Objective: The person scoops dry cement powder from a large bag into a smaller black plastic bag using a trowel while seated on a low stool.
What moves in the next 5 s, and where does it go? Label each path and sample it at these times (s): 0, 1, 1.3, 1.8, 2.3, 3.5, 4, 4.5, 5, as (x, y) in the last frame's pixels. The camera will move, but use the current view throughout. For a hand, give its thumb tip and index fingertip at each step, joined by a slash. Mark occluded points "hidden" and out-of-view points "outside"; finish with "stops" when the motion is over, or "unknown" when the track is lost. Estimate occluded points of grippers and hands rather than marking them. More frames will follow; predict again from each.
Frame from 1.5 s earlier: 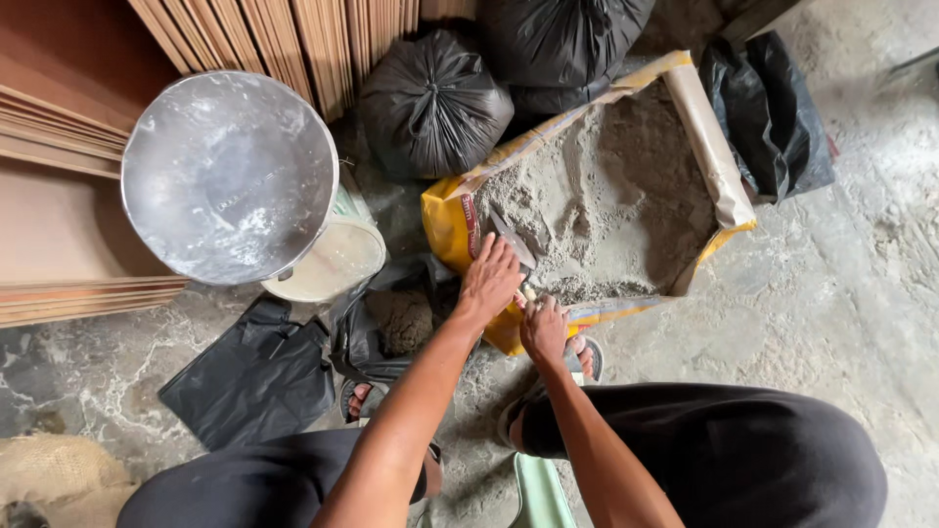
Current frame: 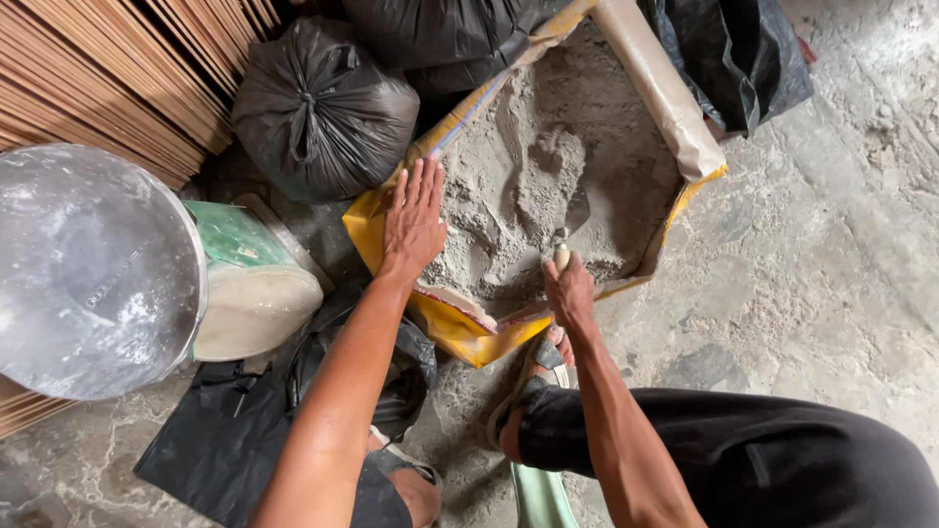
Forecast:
metal trowel with wooden handle: (566, 220) (517, 299) (476, 274) (491, 295) (472, 335) (344, 393) (355, 363) (361, 367) (352, 398)
left hand: (442, 223)/(441, 167) (436, 277)/(418, 234) (434, 281)/(417, 235) (438, 282)/(423, 238) (356, 367)/(325, 342) (309, 366)/(254, 361) (289, 372)/(277, 374) (278, 396)/(262, 403) (322, 404)/(317, 382)
right hand: (541, 262)/(554, 272) (520, 367)/(537, 338) (485, 329)/(491, 302) (493, 356)/(506, 329) (500, 422)/(511, 383) (407, 444)/(382, 398) (409, 416)/(382, 379) (423, 414)/(397, 388) (410, 438)/(385, 414)

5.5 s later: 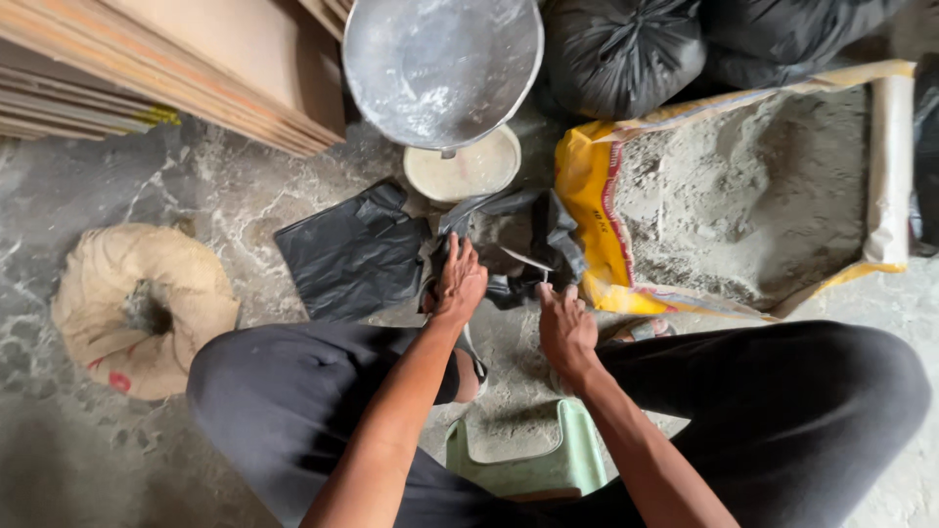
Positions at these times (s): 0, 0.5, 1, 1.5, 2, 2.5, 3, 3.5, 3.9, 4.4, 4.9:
metal trowel with wooden handle: (531, 263) (529, 265) (542, 266) (557, 267) (612, 282) (696, 273) (657, 254) (703, 247) (640, 292) (528, 273) (515, 268)
left hand: (481, 274)/(475, 267) (494, 283)/(471, 244) (493, 284)/(472, 242) (490, 275)/(478, 238) (536, 206)/(540, 183) (633, 223)/(632, 183) (625, 229)/(626, 184) (628, 250)/(627, 212) (509, 254)/(502, 221) (476, 268)/(470, 241) (471, 270)/(468, 245)
right hand: (556, 312)/(546, 288) (548, 326)/(538, 289) (550, 329)/(551, 287) (553, 329)/(561, 295) (611, 355)/(616, 334) (682, 331)/(687, 319) (638, 297)/(657, 289) (682, 304)/(701, 295) (644, 365)/(654, 344) (544, 320)/(543, 296) (535, 325)/(524, 299)

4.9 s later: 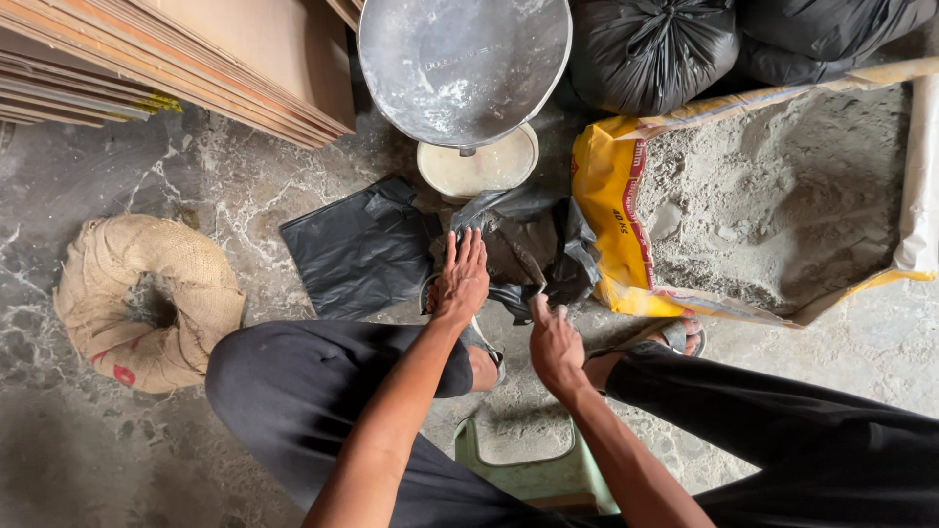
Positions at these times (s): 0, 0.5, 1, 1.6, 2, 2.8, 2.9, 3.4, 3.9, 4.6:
metal trowel with wooden handle: (531, 270) (532, 274) (559, 262) (561, 275) (542, 257) (563, 260) (570, 268) (683, 309) (706, 287) (715, 263)
left hand: (484, 269)/(481, 244) (486, 273)/(485, 246) (491, 272)/(491, 249) (496, 276)/(492, 252) (493, 276)/(488, 248) (494, 270)/(498, 243) (504, 261)/(511, 233) (604, 202)/(610, 172) (652, 241)/(660, 202) (648, 245)/(662, 208)
right hand: (551, 329)/(540, 301) (554, 330)/(544, 302) (582, 328)/(570, 293) (597, 328)/(580, 299) (568, 322)/(562, 286) (573, 332)/(574, 285) (573, 340)/(578, 320) (678, 402)/(687, 367) (689, 350)/(704, 319) (696, 326)/(716, 300)

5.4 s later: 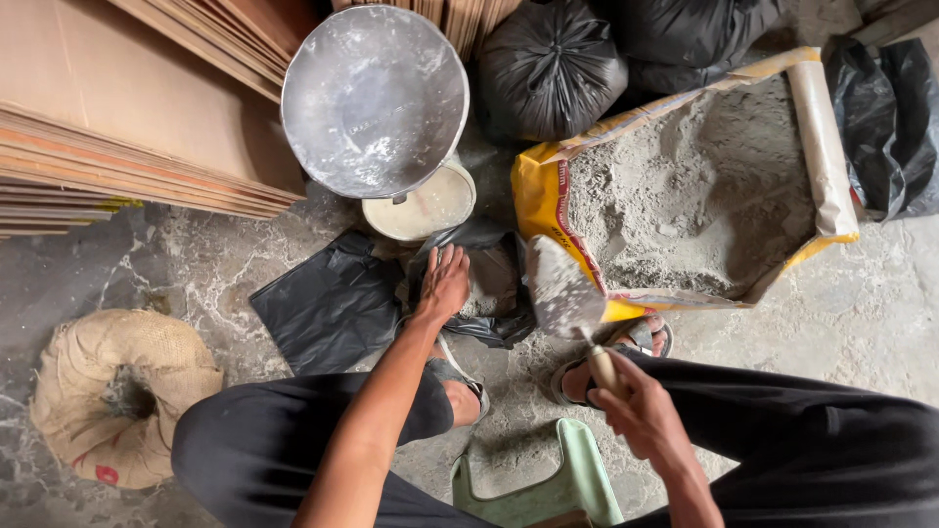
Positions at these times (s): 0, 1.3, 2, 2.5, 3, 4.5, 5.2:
metal trowel with wooden handle: (571, 304) (497, 287) (505, 311) (652, 295) (651, 188) (653, 276) (511, 304)
left hand: (464, 277)/(466, 258) (441, 303)/(435, 289) (451, 296)/(456, 269) (556, 222)/(570, 195) (581, 226)/(574, 187) (531, 298)/(519, 268) (461, 315)/(452, 297)
right hand: (592, 396)/(601, 350) (520, 344)/(508, 312) (523, 385)/(523, 343) (659, 377)/(656, 354) (652, 252)/(656, 227) (653, 352)/(660, 331) (544, 359)/(532, 337)

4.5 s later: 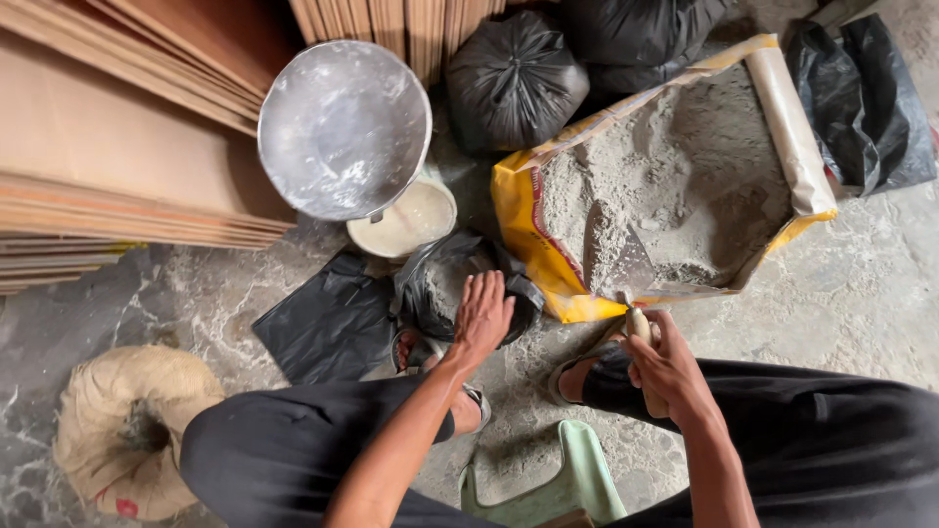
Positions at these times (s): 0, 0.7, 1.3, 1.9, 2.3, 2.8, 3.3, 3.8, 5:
metal trowel with wooden handle: (621, 268) (495, 309) (475, 286) (491, 322) (596, 309) (636, 253) (584, 242) (618, 253) (484, 305)
left hand: (513, 301)/(500, 274) (449, 325)/(440, 308) (451, 325)/(443, 311) (447, 281)/(441, 263) (522, 233)/(516, 209) (568, 238)/(557, 205) (557, 249)/(550, 206) (564, 250)/(561, 213) (447, 323)/(433, 306)
right hand: (626, 342)/(633, 322) (531, 360)/(518, 340) (511, 339)/(492, 311) (516, 396)/(514, 372) (605, 394)/(615, 368) (646, 313)/(649, 288) (580, 287)/(585, 281) (616, 311)/(628, 288) (517, 357)/(507, 327)

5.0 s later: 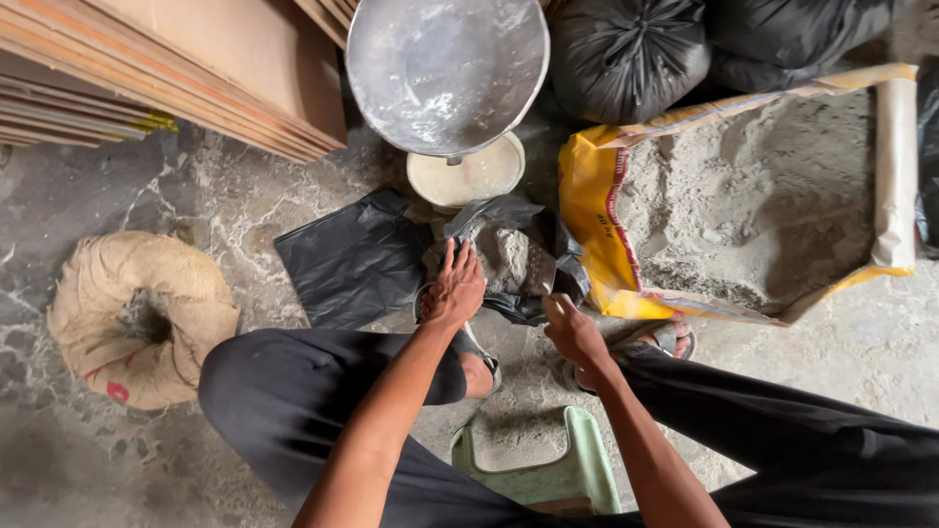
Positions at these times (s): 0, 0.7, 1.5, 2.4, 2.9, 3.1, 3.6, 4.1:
metal trowel with wooden handle: (533, 273) (513, 280) (529, 273) (636, 314) (777, 218) (826, 197) (785, 177) (710, 185)
left hand: (487, 281)/(476, 261) (482, 278)/(471, 259) (484, 282)/(476, 262) (592, 200)/(598, 169) (651, 159)/(667, 135) (655, 169)/(672, 133) (672, 190)/(675, 138) (665, 191)/(670, 140)
right hand: (555, 334)/(551, 301) (536, 350)/(526, 315) (550, 349)/(536, 305) (646, 395)/(650, 372) (734, 265)/(749, 262) (772, 237)/(790, 235) (740, 216)/(751, 210) (694, 237)/(700, 225)

